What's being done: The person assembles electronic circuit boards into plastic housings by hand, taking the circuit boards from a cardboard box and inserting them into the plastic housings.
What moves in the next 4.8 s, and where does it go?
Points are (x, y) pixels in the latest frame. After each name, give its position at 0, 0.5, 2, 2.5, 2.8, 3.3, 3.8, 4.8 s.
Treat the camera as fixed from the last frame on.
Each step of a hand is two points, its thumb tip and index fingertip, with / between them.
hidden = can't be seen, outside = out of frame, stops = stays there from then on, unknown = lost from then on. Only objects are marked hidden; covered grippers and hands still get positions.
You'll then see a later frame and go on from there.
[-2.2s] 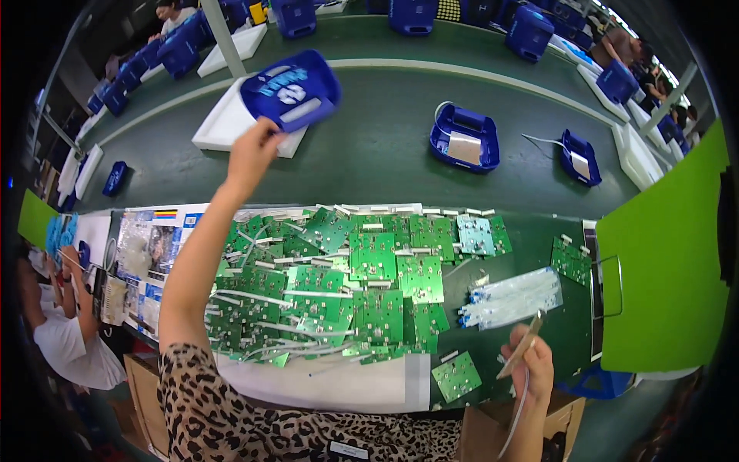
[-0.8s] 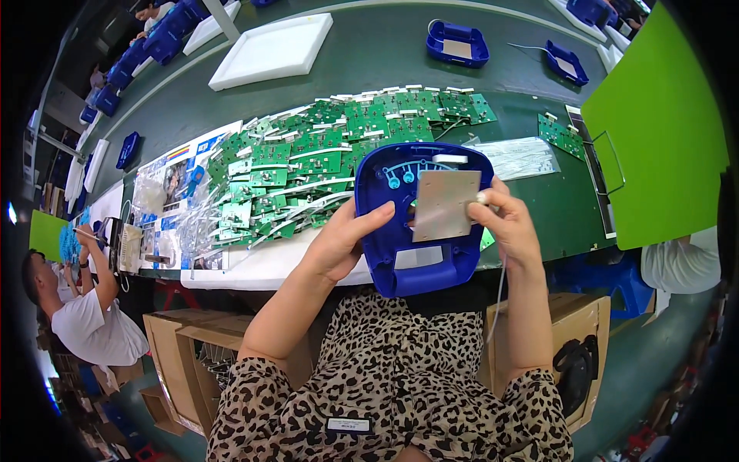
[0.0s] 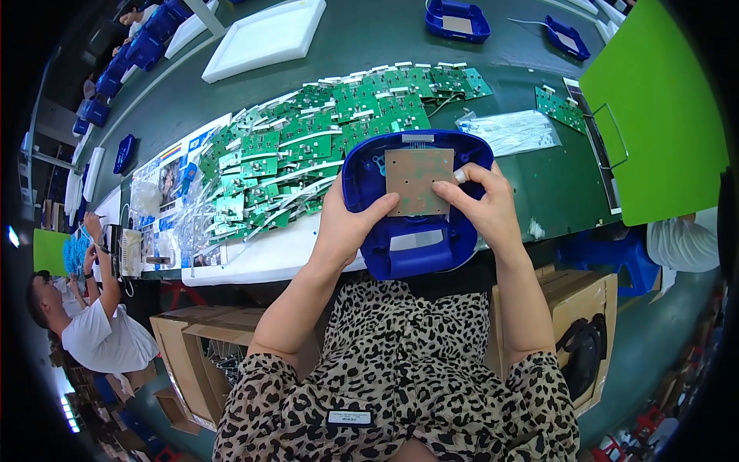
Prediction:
blue plastic housing: (416, 204) (416, 199) outside (286, 21) (320, 10) stops
brown-backed circuit board with cable: (418, 181) (417, 174) outside (319, 9) (318, 13) stops
green circuit board: (471, 212) (471, 212) (471, 212) (471, 212) (471, 212) (471, 212) (472, 219) (421, 229)
left hand: (398, 199)/(379, 169) (389, 190)/(374, 167) (318, 71)/(331, 90) (258, 42)/(263, 57) (268, 29)/(285, 55) (308, 50)/(307, 55) (460, 221)/(498, 197) (422, 233)/(421, 203)
right hand: (441, 188)/(455, 184) (428, 176)/(450, 176) (549, 155)/(548, 147) (555, 228)/(552, 225) (559, 215)/(556, 210) (543, 242)/(542, 236) (519, 242)/(517, 238) (442, 205)/(451, 201)

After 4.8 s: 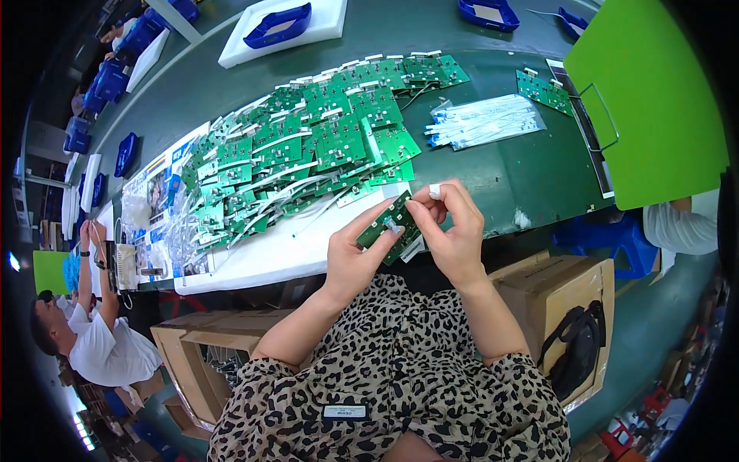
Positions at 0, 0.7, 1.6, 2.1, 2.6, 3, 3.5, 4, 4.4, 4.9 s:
green circuit board: (394, 230) (363, 237) (356, 246) (353, 242) (351, 254) (352, 256) (354, 260) (354, 261) (354, 266) (355, 260)
white ribbon cable: hidden hidden hidden (413, 183) (407, 221) (420, 268) (416, 231) (417, 237) (411, 243) (390, 240)
left hand: (396, 233)/(393, 202) (359, 226)/(361, 210) (358, 236)/(361, 218) (353, 232)/(355, 212) (359, 246)/(359, 226) (362, 250)/(363, 230) (362, 252)/(364, 234) (364, 252)/(364, 234) (365, 256)/(365, 241) (363, 246)/(366, 232)
right hand: (414, 204)/(423, 199) (457, 143)/(458, 136) (437, 127)/(437, 120) (434, 141)/(429, 145) (390, 226)/(395, 223) (394, 227)/(402, 225) (396, 229)/(404, 227) (392, 234)/(398, 234) (385, 242)/(395, 243) (405, 230)/(401, 218)

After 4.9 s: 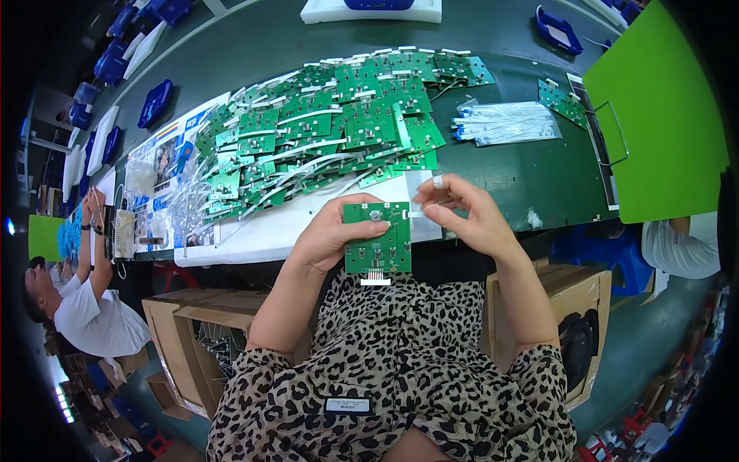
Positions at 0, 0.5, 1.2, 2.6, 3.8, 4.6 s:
green circuit board: (378, 238) (394, 220) (394, 214) (359, 228) hidden hidden
white ribbon cable: (425, 215) (443, 196) (461, 176) (458, 193) stops
left hand: (384, 227)/(386, 214) (391, 209)/(395, 186) (402, 203)/(394, 185) (250, 331)/(244, 327) (238, 326)/(212, 313) (236, 329)/(209, 333)
right hand: (426, 214)/(422, 203) (437, 246)/(427, 223) (426, 230)/(418, 216) (331, 316)/(313, 311) (239, 324)/(208, 322) (234, 319)/(211, 317)

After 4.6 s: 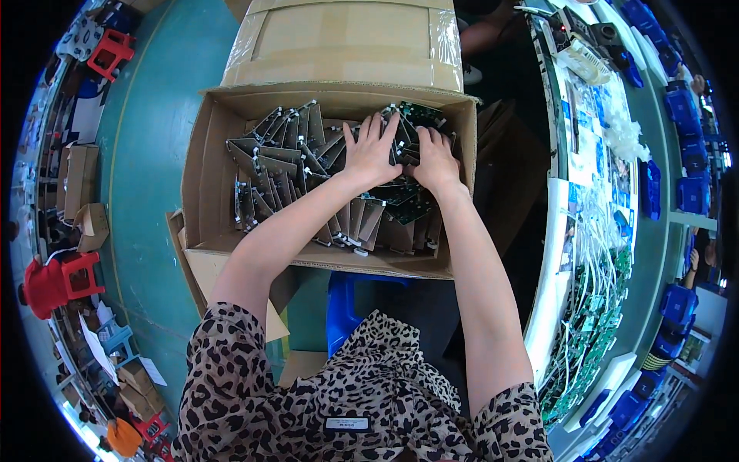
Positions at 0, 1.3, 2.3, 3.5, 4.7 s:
stack of circuit board panels: (403, 148) (393, 151) (422, 151) outside outside
left hand: (397, 167)/(394, 114) (374, 169)/(372, 127) (386, 151)/(386, 118) outside (512, 459)/(509, 451)
right hand: (413, 168)/(421, 128) (422, 173)/(420, 137) (448, 172)/(464, 128) outside outside

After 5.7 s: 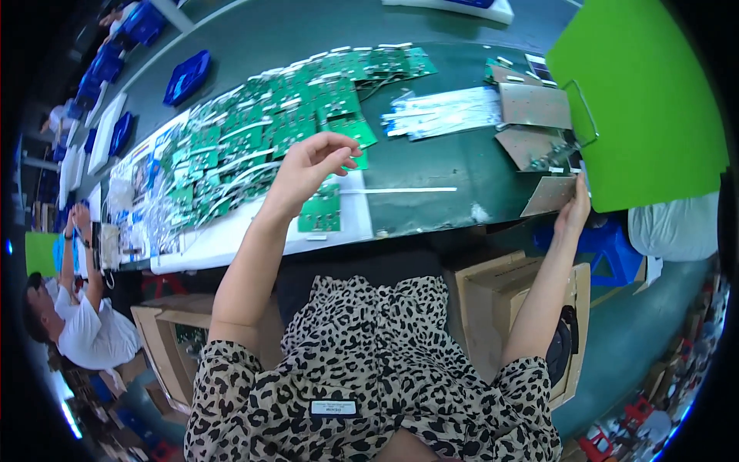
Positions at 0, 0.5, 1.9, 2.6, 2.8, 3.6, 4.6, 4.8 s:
green circuit board: (320, 210) (320, 210) (324, 205) (184, 137) (204, 121) hidden hidden hidden
stack of circuit board panels: (536, 125) (520, 107) stops
green and brown circuit board panel: (551, 195) (536, 171) (486, 164) (485, 187) (456, 175) (361, 189) (322, 207) (319, 211)
left hand: (350, 148)/(357, 144) (317, 209)/(317, 198) (317, 208)/(299, 189) (189, 138)/(180, 153) (211, 124)/(202, 136) (279, 141)/(320, 167) (329, 211)/(329, 175) (325, 215)/(326, 178)
right hand: (581, 174)/(574, 171) (556, 129)/(550, 122) (505, 113)/(515, 134) (510, 129)/(504, 139) (492, 126)/(485, 132) (397, 115)/(402, 139) (376, 181)/(382, 173) (374, 187)/(382, 183)

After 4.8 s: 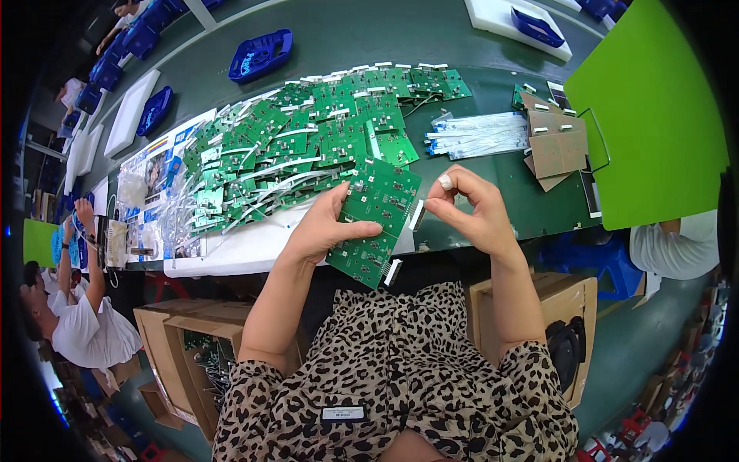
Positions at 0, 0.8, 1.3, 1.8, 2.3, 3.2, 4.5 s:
green and brown circuit board panel: (374, 223) (355, 206) (327, 177) (366, 176) (378, 193) (320, 217) (342, 238)
left hand: (381, 227)/(377, 191) (356, 185)/(355, 170) (320, 156)/(321, 151) (348, 175)/(349, 161) (342, 223)/(346, 185) (313, 225)/(304, 199) (331, 224)/(341, 218)
right hand: (432, 203)/(440, 199) (389, 238)/(397, 231) (444, 318)/(455, 309) (523, 225)/(529, 226) (431, 200)/(422, 195) (416, 201)/(423, 181) (341, 215)/(335, 203)

